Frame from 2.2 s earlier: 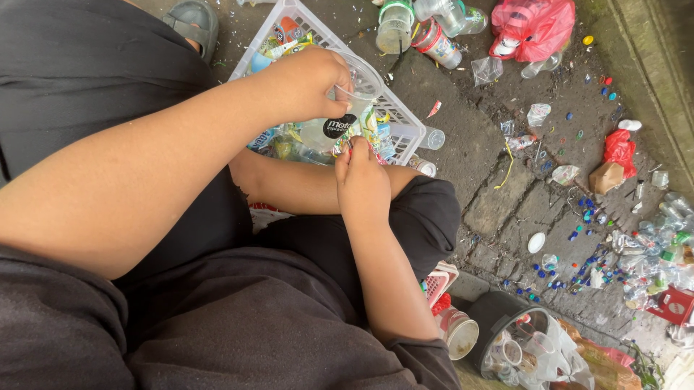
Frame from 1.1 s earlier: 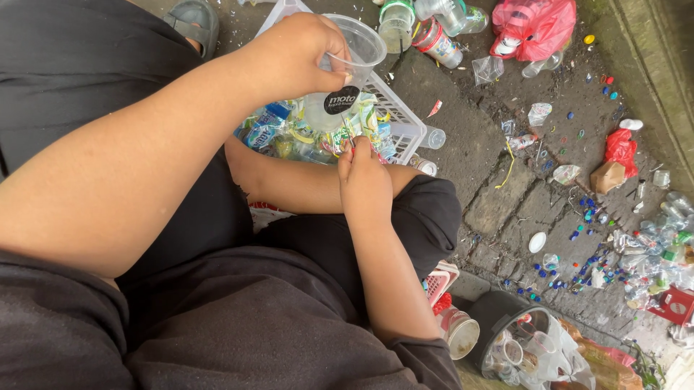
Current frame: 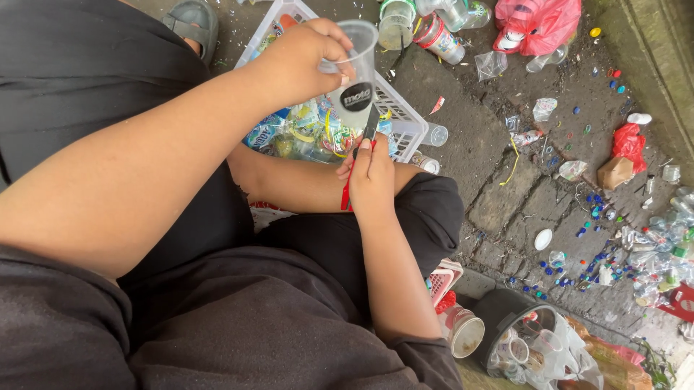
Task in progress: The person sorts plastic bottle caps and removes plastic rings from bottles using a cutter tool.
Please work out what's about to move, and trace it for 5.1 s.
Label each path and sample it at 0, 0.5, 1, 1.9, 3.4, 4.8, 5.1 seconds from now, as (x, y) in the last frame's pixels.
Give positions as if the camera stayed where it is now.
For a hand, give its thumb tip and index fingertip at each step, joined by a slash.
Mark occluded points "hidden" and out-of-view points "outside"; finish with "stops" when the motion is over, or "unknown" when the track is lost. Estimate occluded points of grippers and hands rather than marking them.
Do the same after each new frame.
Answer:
clear plastic cup with black moto logo: (352, 76) (354, 81) (355, 87) (354, 92) (351, 85) (346, 92) (346, 90)
red and black utility cutter: (360, 154) (353, 157) (353, 155) (349, 153) (346, 137) (348, 152) (347, 152)
left hand: (340, 81)/(346, 76) (344, 87)/(335, 83) (345, 98)/(337, 89) (343, 94)/(336, 90) (339, 83)/(336, 79) (338, 91)/(327, 85) (340, 90)/(329, 84)
right hand: (366, 143)/(357, 143) (356, 144)/(351, 140) (356, 146)/(352, 143) (349, 146)/(353, 141) (343, 149)/(353, 144) (354, 143)/(350, 137) (356, 141)/(346, 141)

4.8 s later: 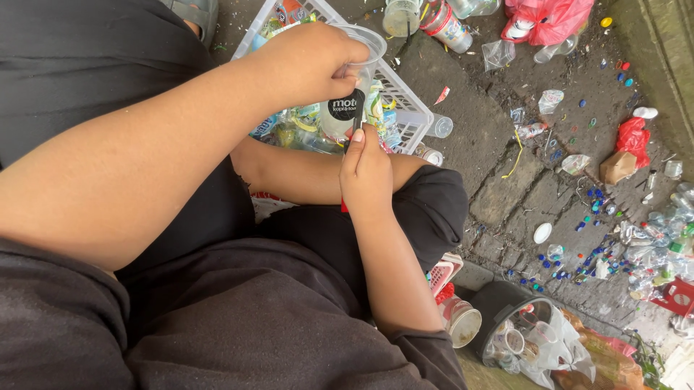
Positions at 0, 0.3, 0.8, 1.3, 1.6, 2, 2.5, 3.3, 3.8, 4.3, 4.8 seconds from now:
clear plastic cup with black moto logo: (352, 85) (353, 82) (357, 83) (349, 47) (352, 66) (357, 78) (355, 57) (357, 78) (343, 61) (324, 97) (321, 104)
red and black utility cutter: (352, 146) (352, 146) (350, 146) (336, 161) (352, 150) (354, 148) (339, 164) (354, 148) (334, 162) (344, 147) (342, 144)
left hand: (344, 82)/(333, 76) (346, 82)/(335, 75) (347, 82)/(336, 78) (342, 38)/(335, 35) (345, 66)/(337, 58) (349, 79)/(342, 73) (345, 57)/(337, 47) (347, 78)/(337, 71) (336, 49)/(333, 45) (343, 76)/(329, 78) (337, 82)/(323, 84)
right hand: (359, 137)/(354, 131) (361, 136)/(351, 134) (363, 132)/(348, 137) (338, 148)/(330, 160) (368, 134)/(349, 140) (371, 131)/(352, 136) (345, 143)/(332, 157) (370, 128)/(351, 137) (333, 152)/(327, 166) (336, 145)/(343, 133) (334, 145)/(342, 131)

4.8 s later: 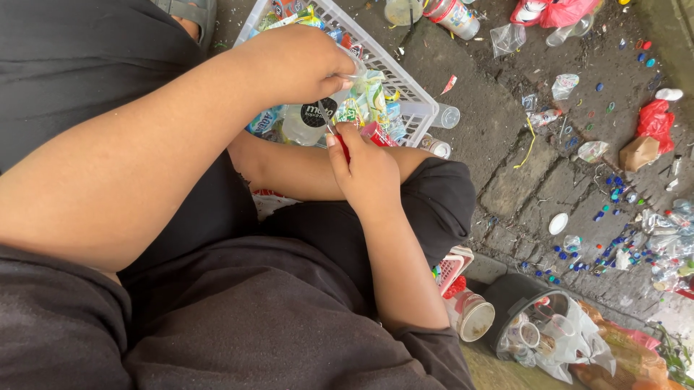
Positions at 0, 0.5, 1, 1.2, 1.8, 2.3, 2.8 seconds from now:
clear plastic cup with black moto logo: (319, 103) (316, 102) (321, 82) (323, 86) (325, 94) (323, 83) (358, 73)
red and black utility cutter: (340, 142) (341, 144) (364, 143) (364, 142) (346, 140) (368, 138) (392, 135)
left hand: (333, 80)/(319, 83) (337, 73)/(330, 76) (333, 50)/(320, 53) (336, 59)/(317, 66) (338, 72)/(319, 76) (337, 57)/(319, 60) (355, 67)/(347, 66)
right hand: (332, 143)/(340, 130) (333, 143)/(340, 132) (355, 138)/(362, 136) (354, 141)/(361, 131) (339, 142)/(345, 132) (365, 138)/(366, 140) (374, 117)/(391, 109)

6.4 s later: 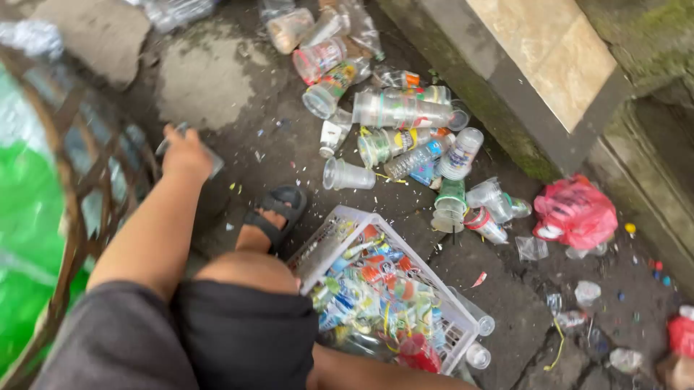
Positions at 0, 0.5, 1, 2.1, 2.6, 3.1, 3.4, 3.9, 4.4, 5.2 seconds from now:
clear plastic cup with blue and white lid remnants: (191, 152) (233, 152) (351, 166) outside outside outside outside outside outside (403, 378)
plain clear plastic cup: (202, 158) (242, 162) hidden outside outside outside outside outside outside (378, 387)
left hand: (198, 157)/(190, 135) (219, 150)/(207, 136) (325, 198)/(320, 190) outside outside outside outside outside outside outside/(399, 341)

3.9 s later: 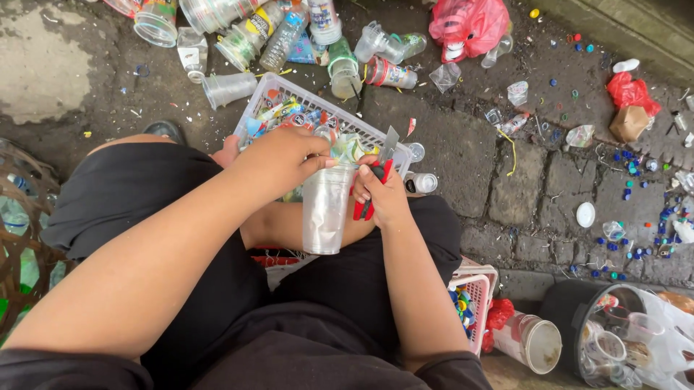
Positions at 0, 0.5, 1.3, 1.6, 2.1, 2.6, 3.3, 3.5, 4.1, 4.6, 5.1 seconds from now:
red and black utility cutter: (377, 177) (369, 181) (371, 174) (378, 163) (363, 171) (357, 170) (354, 173) (353, 173) (392, 173) (393, 172) (362, 178)
clear plastic cup with blue and white lid remnants: (327, 199) (323, 205) (321, 161) (322, 164) (308, 175) (326, 172) (333, 161) (335, 158) (350, 147) (352, 137) (325, 165)
plain clear plastic cup: (325, 212) (327, 220) (318, 158) (325, 158) (305, 177) (309, 169) (272, 147) (271, 148) (268, 137) (221, 88) (202, 126)
left hand: (327, 159)/(320, 165) (317, 160)/(311, 172) (342, 183)/(316, 146) (335, 188)/(313, 156) (318, 195)/(309, 157) (309, 188)/(310, 151) (335, 177)/(339, 146) (332, 175)/(336, 155) (264, 132)/(273, 129) (214, 92)/(189, 43) (335, 190)/(318, 149)
right hand: (362, 166)/(358, 160) (351, 168)/(352, 165) (350, 165)/(352, 165) (359, 154)/(358, 158) (344, 173)/(342, 167) (345, 177)/(341, 167) (341, 172)/(338, 172) (340, 172)/(338, 172) (381, 162)/(380, 157) (386, 161)/(387, 159) (343, 175)/(342, 168)

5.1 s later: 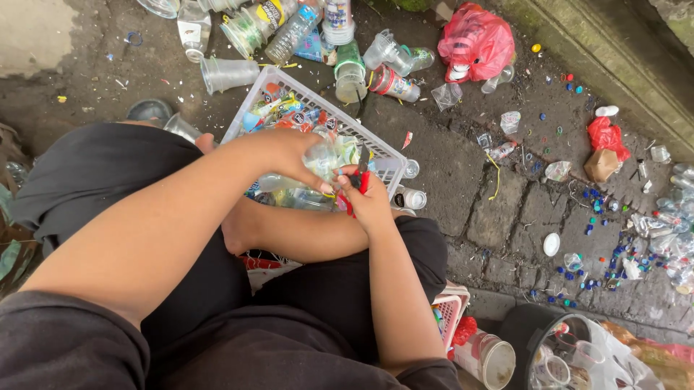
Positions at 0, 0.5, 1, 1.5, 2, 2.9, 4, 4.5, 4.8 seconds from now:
red and black utility cutter: (358, 182) (356, 174) (337, 177) (341, 177) (371, 179) (372, 171) (335, 188) stops
clear plastic cup with blue and white lid remnants: (323, 163) (325, 116) (330, 120) (336, 122) (334, 122) (301, 163) (289, 175) stops
left hand: (330, 192)/(318, 145) (326, 140)/(317, 86) (333, 141)/(319, 85) (337, 131)/(331, 89) (337, 157)/(318, 84) (318, 139)/(317, 138) (300, 153)/(297, 158) stops
right hand: (339, 175)/(339, 168) (360, 173)/(346, 173) (333, 182)/(331, 176) (337, 180)/(338, 166) (348, 176)/(374, 150) (366, 166)/(357, 157) (326, 189)/(338, 193) (325, 189)/(337, 191) (327, 189)/(337, 186)

